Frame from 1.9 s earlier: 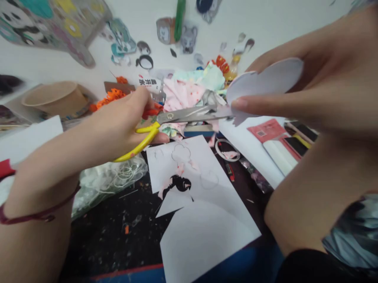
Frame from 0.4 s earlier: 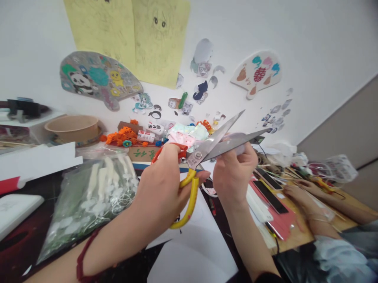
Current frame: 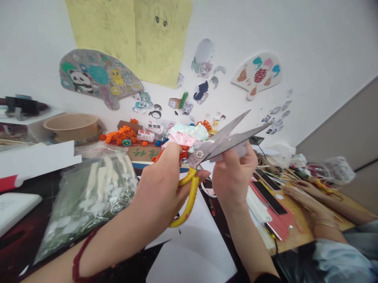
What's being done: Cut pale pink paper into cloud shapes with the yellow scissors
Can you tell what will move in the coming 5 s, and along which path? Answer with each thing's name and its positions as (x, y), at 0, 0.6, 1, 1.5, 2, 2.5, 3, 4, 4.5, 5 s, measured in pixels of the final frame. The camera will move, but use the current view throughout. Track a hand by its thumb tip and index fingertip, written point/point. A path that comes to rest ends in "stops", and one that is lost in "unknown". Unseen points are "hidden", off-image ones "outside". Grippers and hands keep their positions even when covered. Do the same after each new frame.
yellow and red handled scissors: (198, 156) (200, 158) (200, 159) (200, 159) (199, 159) (202, 162) (203, 163) (204, 164) (204, 164) (182, 143)
cloud-shaped paper with pale pink layer: (236, 146) (236, 149) (238, 150) (242, 147) (245, 145) (244, 145) (245, 147) (251, 148) (258, 146) (239, 148)
left hand: (197, 170)/(180, 164) (199, 172)/(182, 166) (200, 172)/(183, 167) (199, 173)/(181, 167) (199, 172)/(183, 161) (200, 175)/(185, 168) (200, 176)/(185, 170) (201, 177)/(186, 173) (199, 176)/(183, 172) (192, 154)/(175, 157)
right hand: (222, 143)/(225, 144) (224, 144)/(228, 144) (225, 145)/(231, 148) (227, 146)/(236, 142) (235, 142)/(236, 141) (230, 146)/(237, 145) (230, 147)/(234, 147) (235, 146)/(237, 146) (238, 146)/(244, 147) (229, 145)/(229, 149)

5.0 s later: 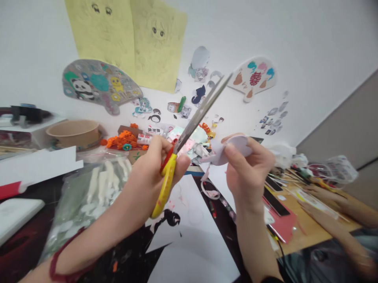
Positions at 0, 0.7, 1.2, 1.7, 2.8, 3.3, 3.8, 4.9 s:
yellow and red handled scissors: (179, 145) (160, 138) (170, 145) (175, 146) (178, 147) (177, 147) (174, 145) (168, 142)
cloud-shaped paper with pale pink layer: (233, 149) (196, 163) (199, 167) (199, 162) (202, 151) (203, 150) (195, 158) (188, 156)
left hand: (189, 155)/(173, 159) (190, 156)/(167, 150) (194, 162)/(173, 147) (197, 168)/(175, 151) (196, 167)/(170, 156) (196, 164)/(169, 156) (194, 164)/(167, 153) (186, 155)/(158, 150)
right hand: (223, 146)/(223, 150) (189, 168)/(192, 166) (190, 170)/(193, 169) (191, 167)/(193, 171) (190, 164)/(201, 167) (193, 161)/(202, 165) (191, 164)/(198, 165) (184, 171)/(199, 175)

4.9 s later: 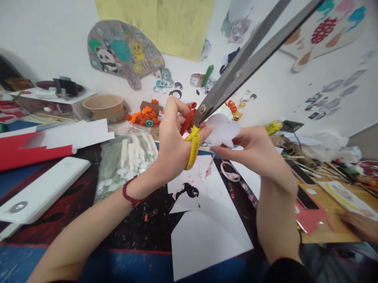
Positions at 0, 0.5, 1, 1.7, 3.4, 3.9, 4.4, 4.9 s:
yellow and red handled scissors: (201, 112) (204, 113) (205, 113) (207, 114) (213, 120) (217, 130) (219, 129) (222, 130)
cloud-shaped paper with pale pink layer: (222, 131) (222, 132) (221, 132) (223, 133) (349, 99) (370, 108) (364, 113) (369, 116)
left hand: (223, 129)/(189, 122) (226, 130)/(189, 123) (224, 129)/(188, 124) (226, 130)/(189, 125) (214, 141)/(200, 120) (223, 146)/(203, 125) (229, 147)/(204, 129) (228, 144)/(206, 132)
right hand: (213, 148)/(230, 154) (209, 152)/(228, 155) (211, 152)/(233, 156) (213, 149)/(223, 151) (266, 119)/(277, 117) (265, 122)/(285, 113) (265, 121)/(288, 117) (266, 119)/(295, 110)

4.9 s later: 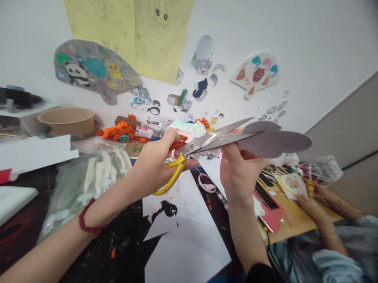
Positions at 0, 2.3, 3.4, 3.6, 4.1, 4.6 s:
cloud-shaped paper with pale pink layer: (272, 140) (278, 134) (277, 138) (272, 137) (266, 140) (272, 128)
right hand: (220, 139)/(237, 134) (228, 145)/(241, 141) (225, 147)/(244, 139) (222, 148)/(240, 139) (219, 150)/(233, 138) (234, 134)/(241, 135)

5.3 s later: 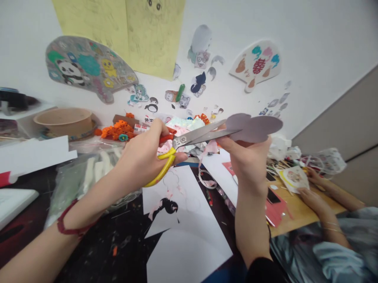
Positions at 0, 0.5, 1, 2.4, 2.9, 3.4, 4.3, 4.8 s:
yellow and red handled scissors: (181, 141) (184, 143) (185, 144) (187, 146) stops
cloud-shaped paper with pale pink layer: (251, 128) (242, 131) (244, 132) (249, 134) (248, 135) (246, 133) (242, 134) (243, 135)
left hand: (180, 154)/(164, 139) (187, 155)/(167, 142) (187, 157)/(167, 143) (186, 162)/(167, 147) stops
right hand: (215, 137)/(222, 131) (207, 140)/(217, 130) (208, 141)/(219, 130) (212, 144)/(220, 135) (211, 144)/(219, 136) (211, 145)/(219, 137) (207, 147)/(215, 140) (208, 147)/(216, 140)

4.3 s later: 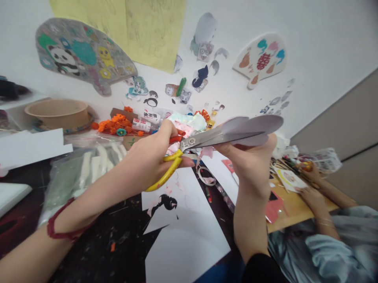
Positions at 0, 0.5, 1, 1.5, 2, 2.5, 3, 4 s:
yellow and red handled scissors: (190, 143) (190, 143) (191, 143) (176, 132) (163, 123) (165, 127) (153, 123) (160, 120)
cloud-shaped paper with pale pink layer: (250, 130) (250, 131) (251, 130) (251, 126) (241, 121) (202, 139) (197, 137) (205, 136)
right hand: (211, 143)/(220, 136) (212, 143)/(220, 136) (212, 144)/(220, 138) (213, 138)/(221, 137) (213, 136)/(218, 142) (184, 164)/(190, 158) (178, 153)/(183, 146) (190, 148)/(196, 151)

